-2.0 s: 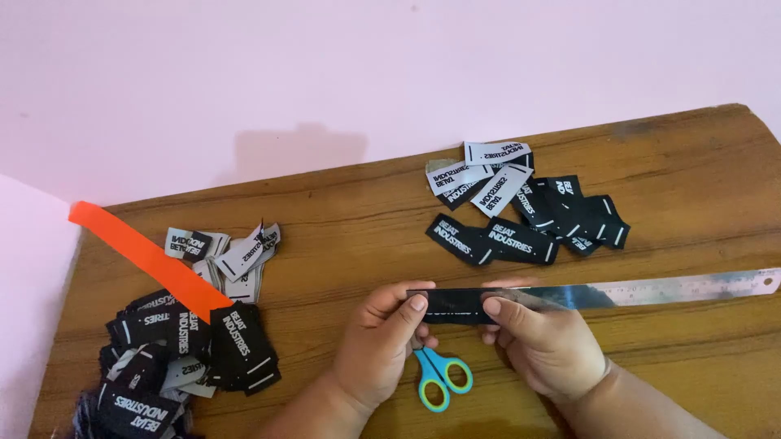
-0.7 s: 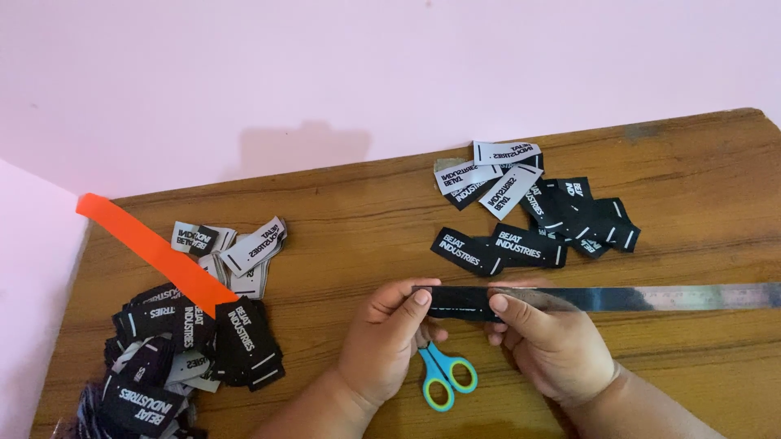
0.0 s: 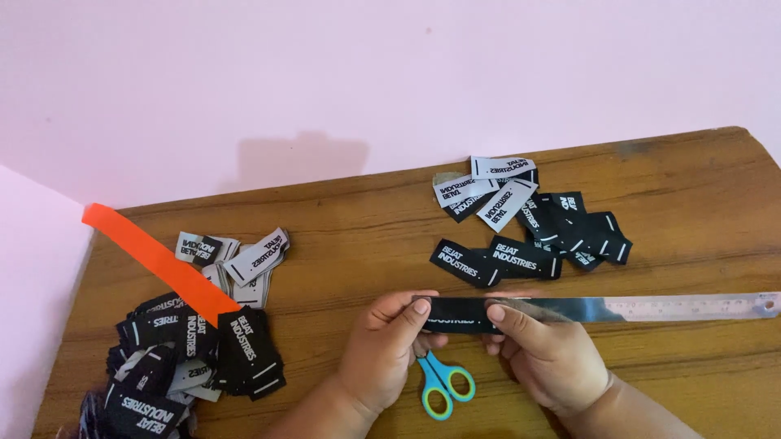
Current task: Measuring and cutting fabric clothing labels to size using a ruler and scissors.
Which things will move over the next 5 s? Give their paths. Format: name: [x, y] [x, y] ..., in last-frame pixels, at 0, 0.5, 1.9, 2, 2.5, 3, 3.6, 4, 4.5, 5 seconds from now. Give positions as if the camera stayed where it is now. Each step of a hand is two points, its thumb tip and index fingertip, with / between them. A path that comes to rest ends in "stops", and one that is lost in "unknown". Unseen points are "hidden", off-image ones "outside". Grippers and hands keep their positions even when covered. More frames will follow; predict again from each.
steel ruler: [598, 310] [596, 307] [583, 292] [577, 296] [605, 307] [621, 319] [623, 318] [618, 321] [615, 328] [616, 329]
black fabric label: [456, 318] [458, 317] [461, 335] [451, 332] [441, 333] [466, 344] stops
left hand: [423, 303]/[438, 297] [425, 306]/[438, 295] [455, 339]/[463, 329] [442, 323]/[447, 317] [433, 307]/[438, 302] [449, 332]/[443, 328] [447, 328]/[446, 318] [444, 327]/[443, 321] stops
right hand: [496, 309]/[488, 301] [499, 306]/[490, 300] [501, 340]/[477, 303] [500, 328]/[485, 298] [517, 306]/[511, 288] [503, 313]/[491, 309] [494, 321]/[475, 313] [489, 326]/[470, 311] [483, 327]/[468, 330] [484, 334]/[475, 318]

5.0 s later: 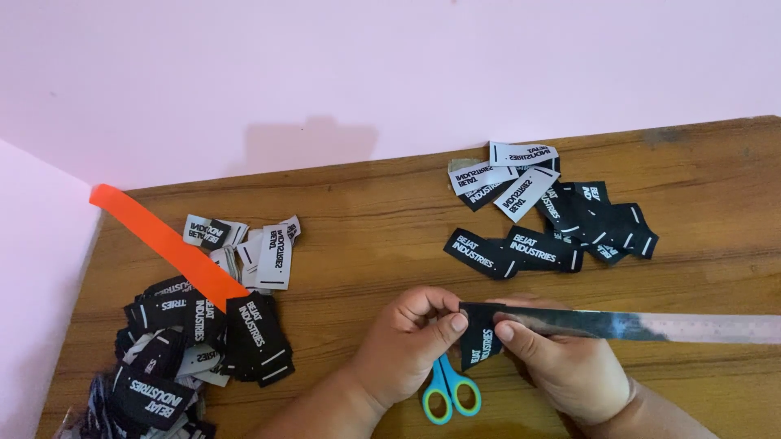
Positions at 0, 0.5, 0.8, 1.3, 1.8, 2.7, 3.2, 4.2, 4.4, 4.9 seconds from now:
steel ruler: [647, 327] [648, 322] [650, 325] [654, 324] [657, 322] [632, 362] [635, 322] [630, 313] stops
black fabric label: [478, 334] [479, 335] [477, 335] [477, 333] [477, 332] [474, 334] [481, 318] [484, 310] stops
left hand: [463, 320]/[457, 314] [463, 320]/[459, 313] [461, 320]/[457, 313] [461, 320]/[458, 311] [461, 319]/[459, 311] [430, 305]/[422, 298] [452, 313]/[447, 301] [448, 303]/[448, 300] [447, 301]/[444, 301] [444, 300]/[441, 300]
right hand: [503, 327]/[493, 310] [506, 324]/[490, 315] [503, 325]/[492, 314] [500, 323]/[490, 314] [497, 321]/[494, 330] [512, 345]/[493, 345] [515, 318]/[523, 302] [529, 307]/[523, 298] [530, 307]/[524, 296] [530, 300]/[522, 301]

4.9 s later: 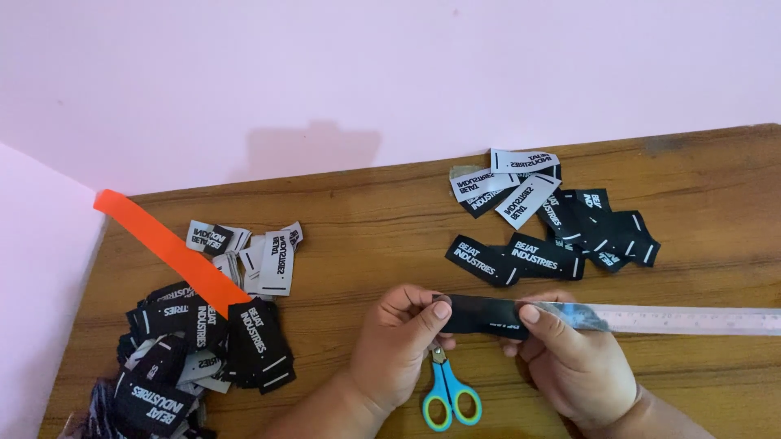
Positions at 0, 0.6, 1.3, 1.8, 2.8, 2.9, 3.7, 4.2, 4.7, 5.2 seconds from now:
steel ruler: [628, 318] [628, 317] [627, 317] [621, 324] [626, 328] [627, 328] [655, 344] stops
black fabric label: [483, 317] [483, 318] [482, 320] [445, 345] [456, 327] [459, 333] [477, 343] stops
left hand: [444, 307]/[441, 306] [444, 307]/[440, 305] [443, 304]/[439, 306] [437, 332]/[455, 309] [435, 301]/[446, 303] [440, 306]/[446, 297] [455, 325]/[460, 315] stops
right hand: [530, 307]/[523, 309] [532, 305]/[523, 310] [527, 310]/[524, 307] [522, 344]/[507, 334] [534, 315]/[519, 297] [531, 315]/[519, 296] [511, 336]/[500, 342] [506, 324]/[504, 359] stops

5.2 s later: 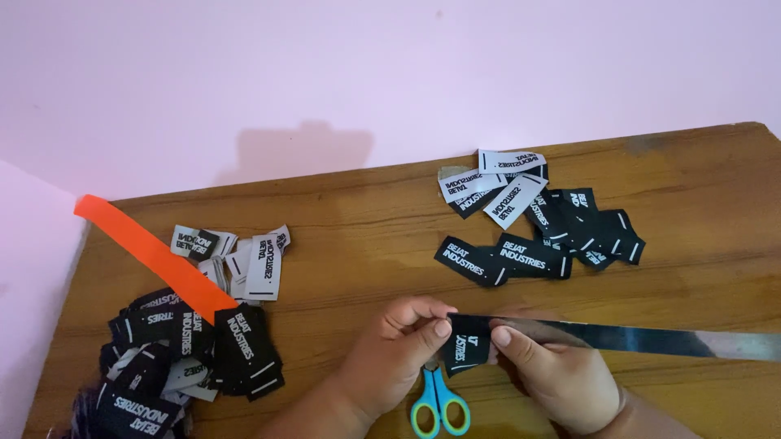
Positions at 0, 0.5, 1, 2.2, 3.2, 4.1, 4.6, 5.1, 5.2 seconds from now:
steel ruler: [639, 340] [638, 336] [638, 336] [622, 345] [628, 330] [627, 322] stops
black fabric label: [469, 341] [468, 339] [468, 341] [460, 330] [472, 328] [474, 325] stops
left hand: [447, 327]/[449, 317] [447, 327]/[450, 317] [448, 326]/[453, 316] [435, 334]/[418, 315] [447, 322]/[448, 324] [440, 316]/[447, 311] [439, 313]/[448, 310] [435, 312]/[446, 300] [437, 313]/[446, 300]
right hand: [497, 322]/[497, 363] [500, 324]/[501, 366] [497, 326]/[503, 364] [491, 350]/[482, 349] [498, 330]/[490, 323] [515, 314]/[515, 321] [513, 309]/[507, 326] [511, 310]/[516, 307] [512, 310]/[510, 309]

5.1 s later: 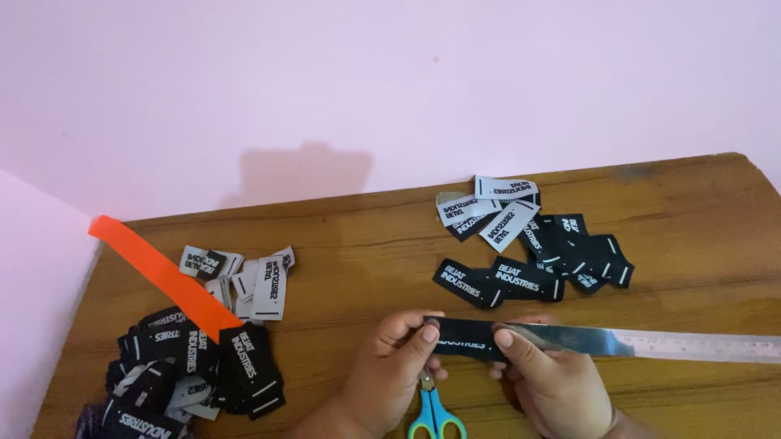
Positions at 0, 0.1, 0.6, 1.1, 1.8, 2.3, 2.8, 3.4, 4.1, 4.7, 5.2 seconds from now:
steel ruler: [617, 343] [618, 340] [616, 339] [614, 334] [601, 326] stops
black fabric label: [466, 340] [467, 341] [468, 341] [469, 347] [428, 328] [404, 331] [413, 349] [419, 341] [422, 336] stops
blue-handled scissors: [432, 404] [432, 404] [432, 404] [432, 404] [430, 395] [455, 363] [472, 347] [476, 335] [485, 370] stops
left hand: [432, 330]/[443, 319] [434, 331]/[443, 320] [435, 332]/[441, 314] [437, 339]/[441, 326] [422, 337]/[398, 333] [413, 324]/[417, 327] [429, 331]/[432, 331] [436, 341]/[445, 354] [442, 339]/[444, 350] [439, 340]/[425, 359] [438, 338]/[427, 358]
right hand: [506, 329]/[511, 327] [506, 329]/[505, 328] [507, 332]/[506, 317] [509, 332]/[504, 320] [434, 429]/[427, 435] [474, 382]/[471, 365] [496, 369]/[491, 340] [494, 367]/[509, 359] [503, 403]/[476, 368] [494, 404]/[474, 383] [496, 402]/[472, 374]

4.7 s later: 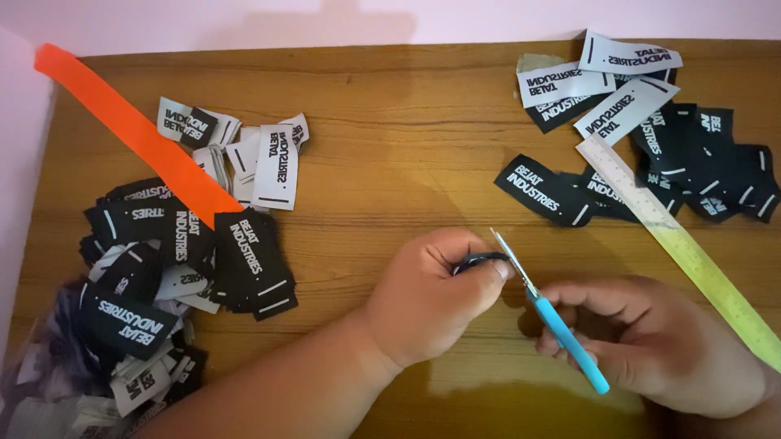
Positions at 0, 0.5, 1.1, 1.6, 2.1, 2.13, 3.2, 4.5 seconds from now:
black fabric label: [478, 260] [473, 256] [474, 255] [473, 255] [473, 255] [472, 253] [501, 289] [497, 304]
blue-handled scissors: [545, 309] [544, 305] [541, 307] [546, 308] [538, 288] [539, 288] [546, 320] [543, 321]
left hand: [502, 268]/[482, 290] [501, 265]/[484, 290] [498, 266]/[486, 286] [500, 265]/[485, 286] [502, 266]/[476, 290] [493, 262]/[485, 274] [505, 277]/[518, 308] [495, 298]/[498, 323]
right hand: [560, 352]/[530, 319] [558, 346]/[528, 307] [553, 348]/[527, 329] [556, 348]/[530, 316] [560, 326]/[526, 304] [564, 327]/[532, 299] [570, 365]/[527, 314] [556, 352]/[532, 344]

